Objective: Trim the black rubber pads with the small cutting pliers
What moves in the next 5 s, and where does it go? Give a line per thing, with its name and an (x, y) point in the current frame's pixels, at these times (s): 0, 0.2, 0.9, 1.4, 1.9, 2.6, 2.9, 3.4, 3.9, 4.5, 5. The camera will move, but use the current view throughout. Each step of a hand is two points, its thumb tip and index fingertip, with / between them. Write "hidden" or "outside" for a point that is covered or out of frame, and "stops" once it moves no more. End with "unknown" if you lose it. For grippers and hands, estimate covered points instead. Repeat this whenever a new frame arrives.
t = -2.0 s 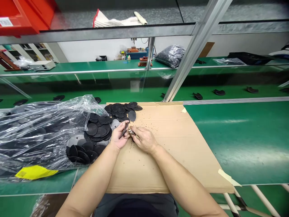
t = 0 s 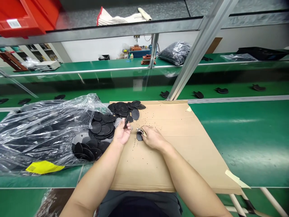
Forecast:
small cutting pliers: (142, 131) (144, 130) (148, 129) (160, 125) (153, 129) (151, 124) (150, 126) (150, 127) (148, 129) (154, 127) (156, 122)
curved black rubber pad: (127, 122) (130, 118) (137, 121) (137, 115) (135, 124) (135, 125) (136, 126) (137, 126) (139, 125) (138, 123) hidden
round black rubber pad: (140, 136) (140, 136) (144, 133) (152, 121) (145, 127) (140, 127) (141, 129) (142, 130) hidden hidden hidden
left hand: (126, 119)/(125, 119) (129, 121)/(127, 118) (137, 123)/(136, 118) (140, 118)/(135, 115) (142, 126)/(137, 120) (141, 127)/(138, 122) (142, 128)/(140, 124) (142, 128)/(141, 124) (139, 124)/(139, 123) (140, 122)/(137, 119) (121, 95)/(121, 89)
right hand: (144, 134)/(141, 133) (145, 132)/(142, 133) (148, 131)/(146, 130) (153, 122)/(153, 120) (146, 127)/(146, 125) (143, 126)/(145, 123) (143, 128)/(143, 127) (142, 128)/(148, 130) (143, 129)/(140, 126) (147, 123)/(148, 123) (150, 118)/(153, 118)

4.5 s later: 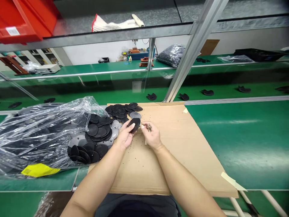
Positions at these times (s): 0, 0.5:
small cutting pliers: (149, 129) (151, 123)
left hand: (135, 123)/(133, 120) (118, 97)/(118, 91)
right hand: (142, 125)/(143, 124) (145, 119)/(149, 120)

